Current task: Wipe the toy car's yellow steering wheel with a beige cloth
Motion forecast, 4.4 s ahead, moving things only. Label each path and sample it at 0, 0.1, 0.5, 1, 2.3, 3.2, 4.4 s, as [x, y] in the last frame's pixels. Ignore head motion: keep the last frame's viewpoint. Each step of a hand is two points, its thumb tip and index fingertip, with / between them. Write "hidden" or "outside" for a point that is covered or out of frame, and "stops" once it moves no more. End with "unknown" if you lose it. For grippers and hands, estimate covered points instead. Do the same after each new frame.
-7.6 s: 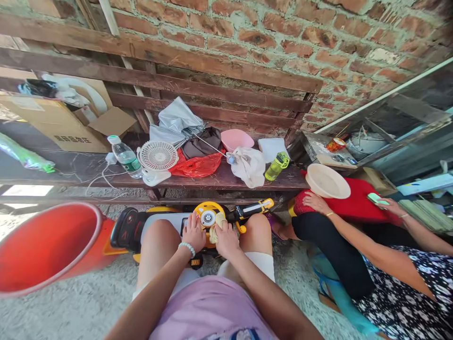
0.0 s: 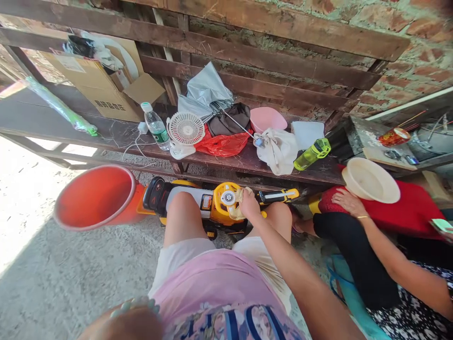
beige cloth: [237, 206] [242, 211] [244, 217] [236, 192] [239, 222] [228, 217] [233, 222]
right hand: [242, 200]/[244, 189] [243, 208]/[243, 196] [242, 209]/[237, 197] [235, 191]/[233, 180] [240, 213]/[244, 202] [233, 227]/[227, 217] [235, 226]/[227, 211]

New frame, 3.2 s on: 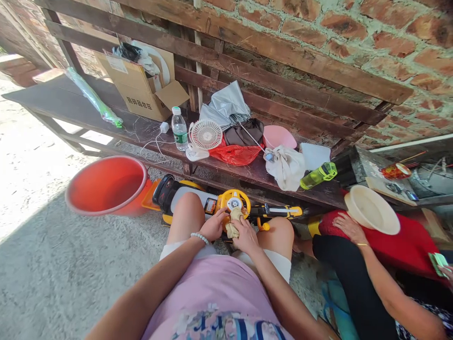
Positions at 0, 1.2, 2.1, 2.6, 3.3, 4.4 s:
beige cloth: [233, 224] [237, 229] [241, 233] [232, 231] [235, 217] [238, 196]
left hand: [221, 226]/[231, 217] [219, 226]/[226, 208] [230, 215]/[233, 212] [226, 212]/[226, 208] [224, 211]/[223, 208] [224, 225]/[229, 210]
right hand: [237, 234]/[232, 223] [239, 233]/[233, 217] [245, 213]/[234, 219] [236, 219]/[234, 214] [243, 216]/[240, 212] [240, 200]/[242, 188]

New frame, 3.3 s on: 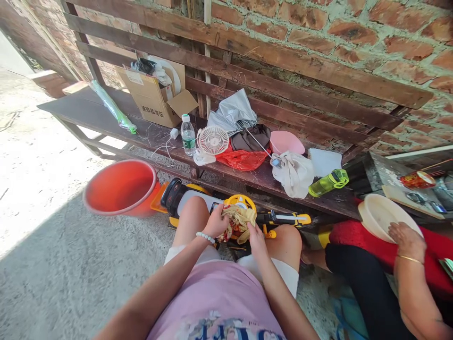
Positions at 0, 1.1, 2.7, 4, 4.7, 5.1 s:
beige cloth: [239, 222] [243, 201] [240, 195] [251, 194] [230, 212] [238, 224]
left hand: [228, 215]/[228, 212] [228, 230]/[233, 215] [223, 221]/[230, 213] [222, 221]/[229, 215] unknown
right hand: [247, 221]/[244, 217] [245, 205]/[246, 192] [245, 201]/[243, 193] [249, 200]/[255, 191] [230, 221]/[231, 216] [241, 235]/[241, 229]

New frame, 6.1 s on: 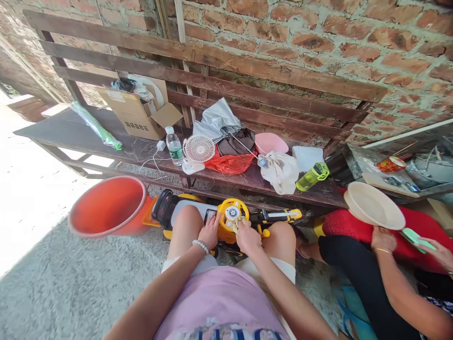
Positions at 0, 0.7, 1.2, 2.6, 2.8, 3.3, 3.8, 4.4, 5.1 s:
beige cloth: [239, 226] [246, 230] [219, 208] [245, 211] [247, 220] [233, 240] [230, 249] [215, 212] [240, 225]
left hand: [213, 233]/[219, 213] [216, 234]/[220, 214] [212, 216]/[219, 214] [221, 235]/[224, 217] [220, 230]/[223, 221] [218, 233]/[224, 222] [223, 239]/[228, 226] [220, 240]/[225, 223] [220, 243]/[227, 224]
right hand: [238, 234]/[238, 225] [247, 222]/[249, 212] [223, 215]/[221, 207] [238, 202]/[242, 202] [244, 209]/[247, 209] [237, 223]/[231, 229] [227, 232]/[226, 232] [214, 213]/[216, 209] [241, 233]/[241, 223]

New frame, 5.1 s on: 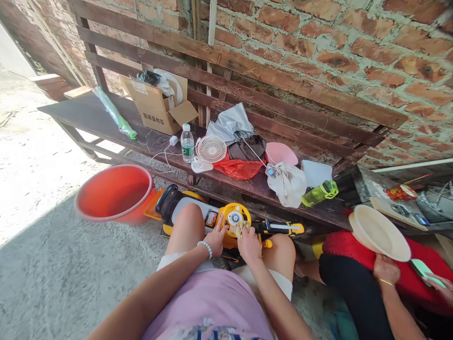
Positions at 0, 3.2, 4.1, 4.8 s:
beige cloth: [241, 230] [229, 222] [228, 206] [240, 212]
right hand: [241, 239]/[242, 229] [231, 230]/[227, 222] [233, 212]/[227, 204] [242, 217]/[240, 208]

